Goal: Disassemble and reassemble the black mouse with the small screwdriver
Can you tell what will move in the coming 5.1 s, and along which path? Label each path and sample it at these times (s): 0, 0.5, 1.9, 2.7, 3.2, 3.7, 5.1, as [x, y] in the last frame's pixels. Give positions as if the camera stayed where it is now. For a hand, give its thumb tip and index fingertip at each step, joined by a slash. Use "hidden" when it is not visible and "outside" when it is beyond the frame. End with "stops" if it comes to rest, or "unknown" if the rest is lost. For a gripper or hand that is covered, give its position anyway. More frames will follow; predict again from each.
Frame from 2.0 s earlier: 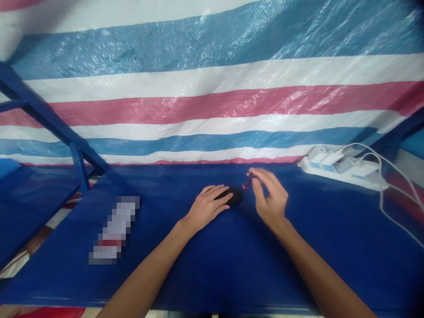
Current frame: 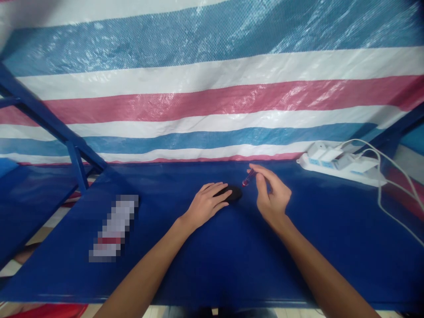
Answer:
black computer mouse: [228, 193] [228, 193] hidden [219, 186] [222, 190] stops
small screwdriver with clear and red handle: [248, 179] [247, 178] [248, 180] [234, 202] [226, 210] stops
right hand: [260, 178]/[252, 168] [257, 178]/[251, 166] [252, 176]/[252, 166] [238, 200]/[239, 197] [233, 191]/[231, 184] [230, 193]/[228, 187] [230, 193]/[227, 187]

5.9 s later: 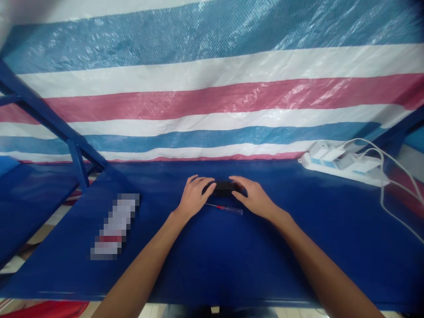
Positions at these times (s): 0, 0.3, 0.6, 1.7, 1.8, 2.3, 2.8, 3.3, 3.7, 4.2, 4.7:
black computer mouse: [223, 188] [225, 190] [220, 186] [230, 193] stops
small screwdriver with clear and red handle: [226, 208] [226, 208] [227, 208] [255, 177] stops
left hand: [215, 184]/[216, 180] [222, 196]/[225, 183] [219, 192]/[221, 180] [229, 201]/[231, 188] stops
right hand: [234, 192]/[228, 179] [234, 185]/[229, 182] [233, 213]/[236, 208] [255, 174]/[255, 167] [254, 174]/[254, 167] [251, 176]/[253, 163] [252, 177]/[254, 166] [256, 176]/[253, 163] [255, 175]/[256, 165] [253, 177]/[252, 164] [256, 176]/[253, 161]

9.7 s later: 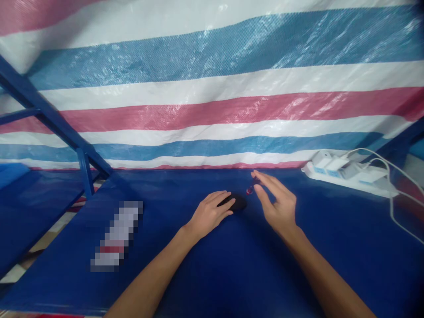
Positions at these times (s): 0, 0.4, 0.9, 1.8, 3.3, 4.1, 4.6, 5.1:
black computer mouse: [233, 202] [232, 202] [233, 202] [233, 202] [232, 202] [232, 201] [232, 201] [225, 195]
small screwdriver with clear and red handle: [253, 187] [253, 188] [253, 187] [255, 187] [254, 187] [256, 187] [261, 186] [243, 202]
right hand: [257, 187]/[254, 173] [256, 185]/[254, 173] [257, 184]/[255, 168] [259, 185]/[256, 171] [257, 185]/[257, 173] [258, 184]/[256, 173] [263, 184]/[265, 170] [245, 193]/[246, 189]

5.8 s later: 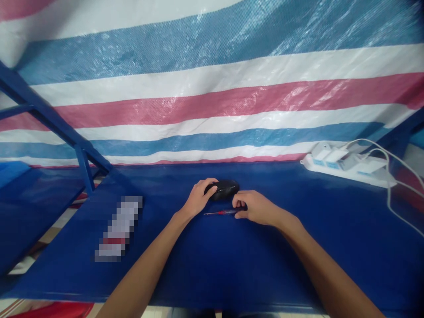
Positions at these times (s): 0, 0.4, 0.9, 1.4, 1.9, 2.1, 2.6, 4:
left hand: [216, 187]/[219, 183] [219, 191]/[223, 188] [221, 207]/[222, 182] [221, 208]/[222, 181] [220, 208]/[221, 183] [219, 208]/[221, 185] [222, 208]/[221, 180] [221, 202]/[216, 195]
right hand: [235, 215]/[237, 210] [230, 201]/[226, 189] [229, 201]/[225, 188] [229, 201]/[225, 188] [229, 202]/[225, 190] [229, 202]/[224, 190] [231, 196]/[226, 183] [236, 188]/[230, 180]

